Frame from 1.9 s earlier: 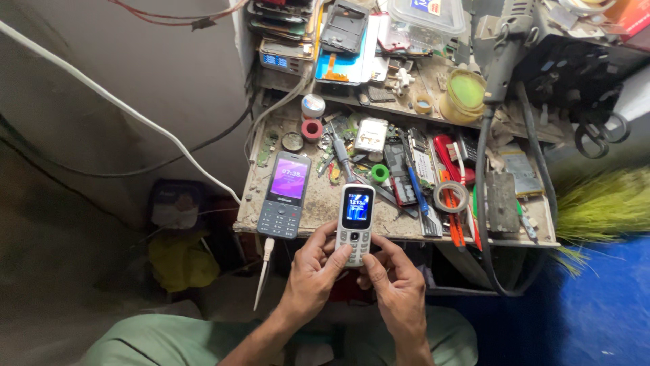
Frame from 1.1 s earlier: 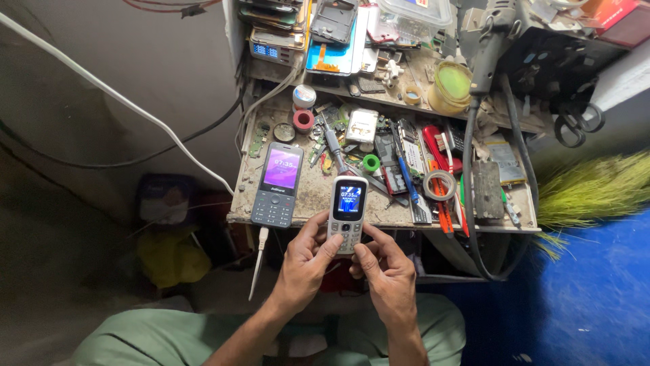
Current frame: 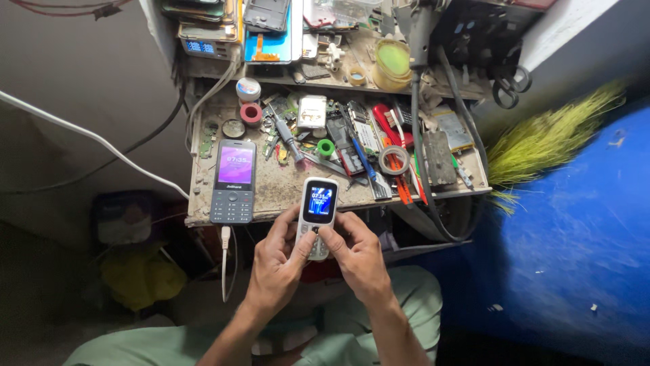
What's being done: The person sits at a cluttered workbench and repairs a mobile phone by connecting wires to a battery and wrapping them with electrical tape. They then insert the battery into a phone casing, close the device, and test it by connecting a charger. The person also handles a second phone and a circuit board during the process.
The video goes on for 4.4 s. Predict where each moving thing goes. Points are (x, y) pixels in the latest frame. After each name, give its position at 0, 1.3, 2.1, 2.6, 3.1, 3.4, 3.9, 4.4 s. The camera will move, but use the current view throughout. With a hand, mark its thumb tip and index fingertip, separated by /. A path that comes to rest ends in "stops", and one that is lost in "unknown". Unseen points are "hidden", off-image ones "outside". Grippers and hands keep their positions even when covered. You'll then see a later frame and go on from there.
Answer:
white keypad phone: (316, 218) (299, 201) (268, 194) stops
left hand: (311, 236)/(305, 207) (273, 232)/(258, 220) (250, 223)/(198, 185) (272, 237)/(259, 216) (328, 261)/(330, 246) stops
right hand: (323, 232)/(320, 222) (313, 217)/(308, 202) (277, 211)/(283, 191) (359, 173)/(367, 158) (397, 145)/(398, 143) (411, 146)/(406, 145) (382, 166)/(394, 145) (386, 137)/(392, 136)

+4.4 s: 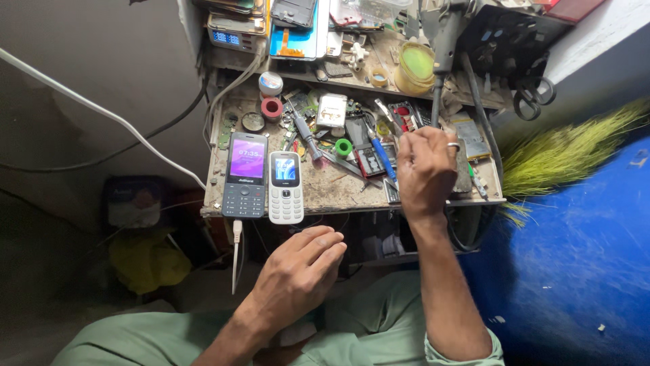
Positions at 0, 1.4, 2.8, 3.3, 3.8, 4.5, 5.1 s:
phone circuit board with screen and white label: (391, 121) (339, 264) (345, 274) (343, 271) (342, 267) (334, 204) (335, 205)
left hand: (339, 258)/(341, 245) (342, 269)/(327, 218) (341, 265)/(345, 230) (335, 255)/(338, 222) (335, 253)/(334, 219) (330, 256)/(327, 235) (311, 245)/(313, 226)
right hand: (403, 138)/(409, 138) (365, 292)/(361, 285) (337, 300)/(366, 283) (346, 302)/(370, 275) (345, 308)/(366, 276) (357, 220)/(362, 214) (351, 243)/(364, 228)

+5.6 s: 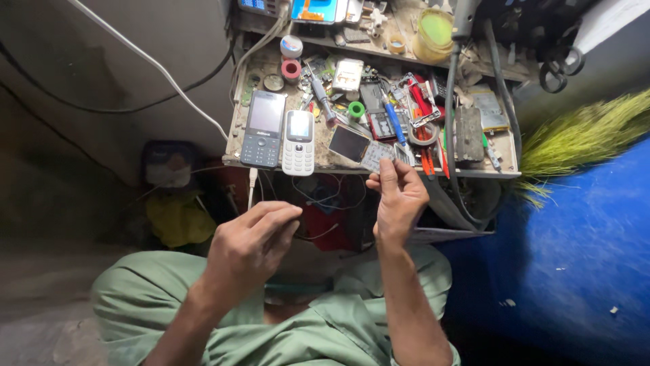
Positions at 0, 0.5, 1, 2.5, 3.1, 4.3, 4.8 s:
phone circuit board with screen and white label: (362, 149) (358, 155) (369, 206) (387, 225) (396, 223) (344, 237) (340, 247)
left hand: (296, 225)/(295, 211) (327, 201)/(330, 181) (359, 187)/(361, 181) (299, 81)/(307, 82) (300, 84)/(311, 87) (326, 212)/(359, 216) (317, 223)/(354, 221)
right hand: (385, 162)/(385, 159) (389, 167)/(390, 159) (383, 178)/(385, 168) (394, 208)/(396, 201) (412, 212)/(414, 203) (360, 267)/(366, 246) (357, 279)/(361, 255)

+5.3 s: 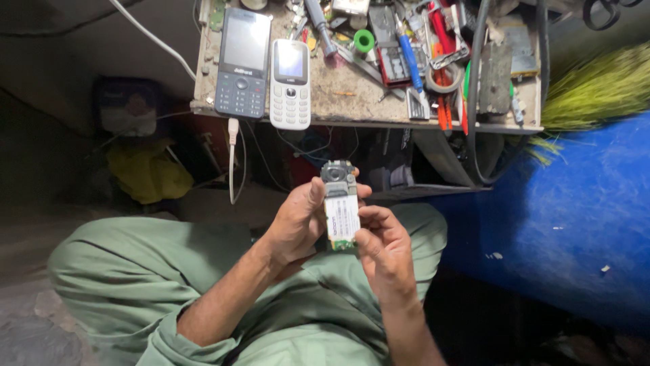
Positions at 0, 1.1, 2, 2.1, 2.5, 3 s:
phone circuit board with screen and white label: (340, 204) (337, 201) (358, 126) (353, 112) (349, 99) (352, 99)
left hand: (312, 179)/(353, 172) (309, 178)/(347, 168) (324, 180)/(331, 163) (325, 182)/(333, 166) (332, 188)/(340, 178) (345, 204)/(337, 220)
right hand: (362, 233)/(361, 212) (364, 228)/(358, 211) (388, 149)/(361, 145) (383, 135)/(359, 132) (382, 131)/(370, 128) (365, 210)/(350, 214)

